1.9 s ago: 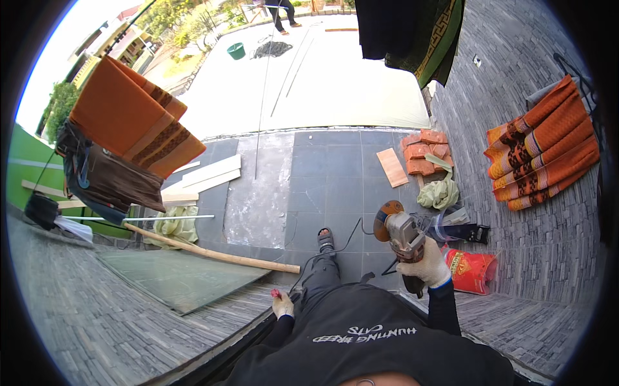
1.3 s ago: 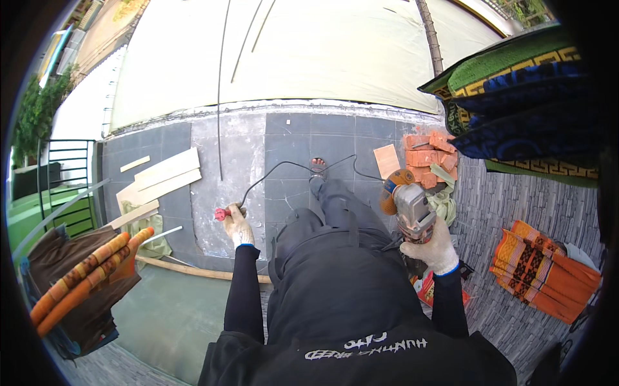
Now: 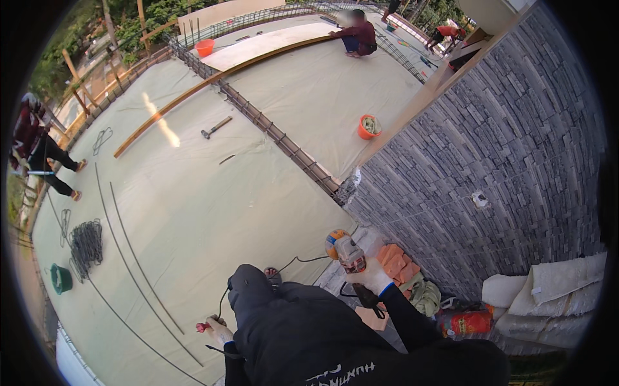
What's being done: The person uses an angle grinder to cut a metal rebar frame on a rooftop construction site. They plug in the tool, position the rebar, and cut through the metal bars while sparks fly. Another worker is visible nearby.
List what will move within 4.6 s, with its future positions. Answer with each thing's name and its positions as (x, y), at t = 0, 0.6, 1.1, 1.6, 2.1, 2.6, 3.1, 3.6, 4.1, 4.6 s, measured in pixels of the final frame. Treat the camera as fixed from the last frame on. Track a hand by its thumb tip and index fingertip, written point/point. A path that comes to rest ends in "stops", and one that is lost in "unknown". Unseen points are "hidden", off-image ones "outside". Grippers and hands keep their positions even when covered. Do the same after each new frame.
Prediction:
red and grey angle grinder: (351, 259) (340, 193) (349, 114) (368, 84) (383, 77) (406, 61) (418, 60) (432, 60) (437, 48) (434, 54)
red plug with black cord: (202, 327) (184, 161) (259, 60) (282, 48) (352, 32) (357, 30) (396, 32) (399, 31) (406, 24) (410, 23)
left hand: (208, 317)/(214, 317) (193, 154)/(198, 160) (268, 59)/(274, 64) (289, 47)/(292, 51) (356, 33)/(356, 37) (361, 33)/(363, 34) (399, 34)/(399, 36) (402, 33)/(403, 35) (408, 25)/(409, 26) (412, 24)/(413, 26)
right hand: (347, 278)/(350, 266) (325, 203)/(337, 201) (338, 120)/(348, 122) (359, 83)/(366, 87) (374, 71)/(380, 79) (401, 59)/(404, 63) (414, 57)/(416, 61) (429, 58)/(430, 61) (434, 47)/(436, 49) (432, 53)/(434, 56)

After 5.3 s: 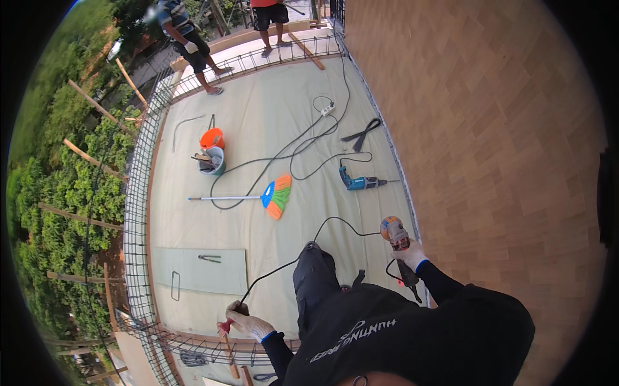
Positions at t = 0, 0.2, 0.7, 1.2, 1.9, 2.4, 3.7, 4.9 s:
red and grey angle grinder: (399, 241) (392, 220) (361, 149) (336, 88) (312, 70) (316, 78) (322, 87) (324, 94)
red plug with black cord: (224, 327) (204, 281) (196, 76) (205, 38) outside (301, 23) (319, 74) (319, 74)
long dark grey extension cable: (346, 87) (346, 87) (346, 87) (346, 87) (346, 87) (346, 87) (346, 87) (358, 64)
left hand: (226, 311)/(238, 307) (204, 267)/(217, 264) (205, 77)/(210, 81) (209, 40)/(214, 42) outside (301, 27)/(300, 30) (323, 75)/(317, 77) (348, 58)/(352, 56)
right hand: (393, 256)/(399, 247) (385, 236)/(393, 232) (353, 159)/(359, 160) (327, 91)/(336, 97) (302, 69)/(307, 74) (312, 74)/(315, 79) (323, 87)/(321, 87) (320, 93)/(324, 98)

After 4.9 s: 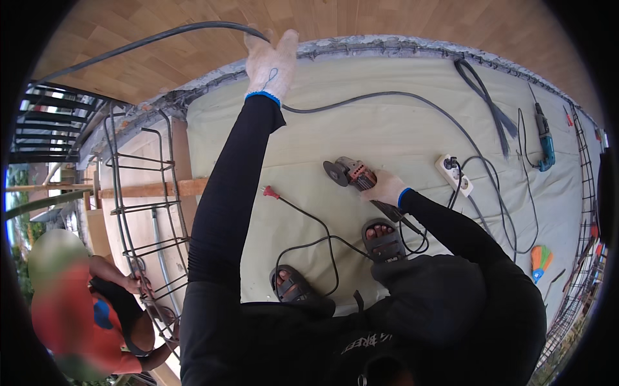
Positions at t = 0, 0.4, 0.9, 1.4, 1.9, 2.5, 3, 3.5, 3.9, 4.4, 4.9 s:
red and grey angle grinder: (364, 179) (358, 176) (367, 184) (367, 184) (367, 184) (367, 184) (367, 184) (367, 184) (367, 184) (369, 177) (286, 151)
red plug with black cord: (271, 193) (271, 193) (266, 194) (492, 198) (459, 175) hidden hidden hidden (455, 177) stops
long dark grey extension cable: (266, 41) (233, 76) (235, 82) (228, 86) (227, 87) (234, 81) (237, 83) (240, 80) (237, 90) (208, 171) (196, 150)
left hand: (291, 33)/(256, 30) (245, 68)/(226, 63) (239, 77)/(234, 72) (229, 77)/(223, 73) (230, 82)/(220, 77) (238, 74)/(225, 69) (243, 74)/(229, 68) (252, 77)/(241, 77) (244, 88)/(235, 90) (204, 161)/(219, 163) (198, 139)/(206, 144)
right hand: (363, 195)/(374, 181) (364, 190)/(372, 172) (271, 201)/(272, 198) (492, 205)/(490, 207) (458, 178)/(467, 176) (457, 172)/(463, 174) (456, 175)/(462, 174) (455, 171)/(461, 174) (404, 182)/(413, 159) (373, 194)/(381, 175) (304, 173)/(308, 142)

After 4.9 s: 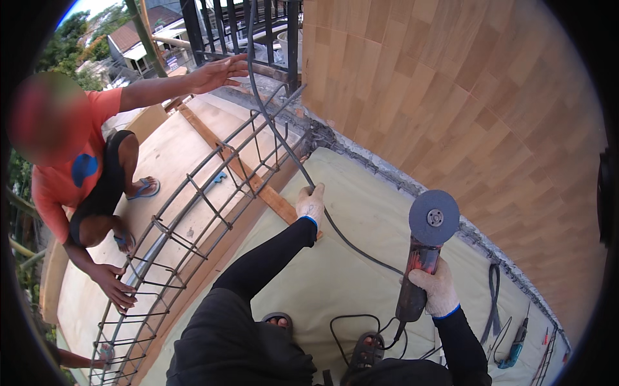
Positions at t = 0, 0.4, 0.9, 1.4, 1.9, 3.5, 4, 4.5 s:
red and grey angle grinder: (422, 259) (398, 220) (358, 198) (330, 158) (289, 160) hidden hidden (275, 129)
long dark grey extension cable: (312, 188) (303, 208) (303, 208) (303, 208) (349, 308) (308, 362) stops
left hand: (319, 183)/(313, 189) (351, 218)/(351, 217) (338, 269)/(373, 262) (339, 236)/(345, 223) (302, 214)/(316, 187) unknown
right hand: (410, 275)/(413, 259) (386, 234)/(393, 223) (350, 209)/(349, 195) (349, 148)/(334, 155) (354, 307)/(361, 304) (302, 271)/(298, 293) unknown

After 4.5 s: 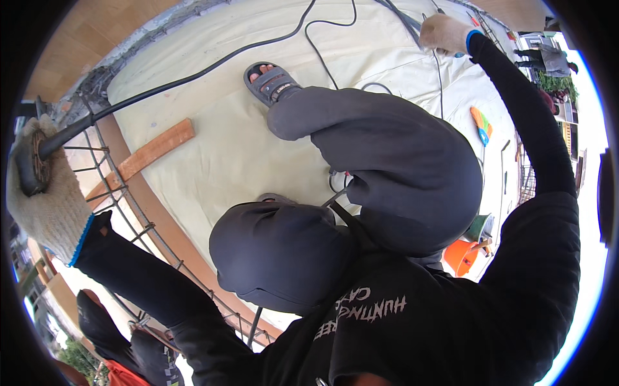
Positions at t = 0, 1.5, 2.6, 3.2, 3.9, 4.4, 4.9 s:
red and grey angle grinder: (34, 162) outside (160, 35) (143, 91) (134, 89) (129, 85) (123, 95)
left hand: (47, 136)/(36, 129) (141, 1)/outside (201, 57)/(196, 60) (182, 79)/(174, 95) (163, 82)/(158, 104) (164, 78)/(152, 101) (159, 86)/(156, 97)
right hand: (428, 42)/(435, 47) (374, 176)/(375, 170) (150, 20)/(149, 41) (137, 79)/(142, 94) (130, 95)/(139, 97) (128, 97)/(134, 96) (124, 105)/(129, 103)

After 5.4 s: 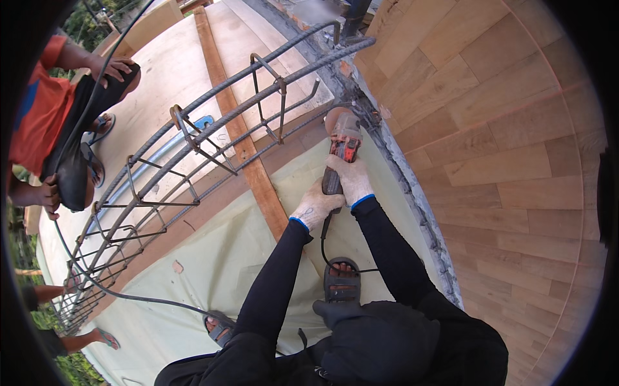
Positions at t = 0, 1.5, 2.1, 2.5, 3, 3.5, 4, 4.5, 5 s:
red and grey angle grinder: (343, 147) (340, 148) (337, 147) (333, 144) (328, 141) (326, 139) stops
left hand: (346, 198)/(336, 189) (344, 198)/(334, 189) (344, 196)/(336, 187) (343, 193)/(337, 182) (337, 189)/(331, 175) (334, 188)/(327, 174) stops
right hand: (330, 160)/(332, 159) (328, 159)/(331, 159) (325, 159)/(329, 158) (321, 158)/(326, 157) (314, 155)/(321, 154) stops

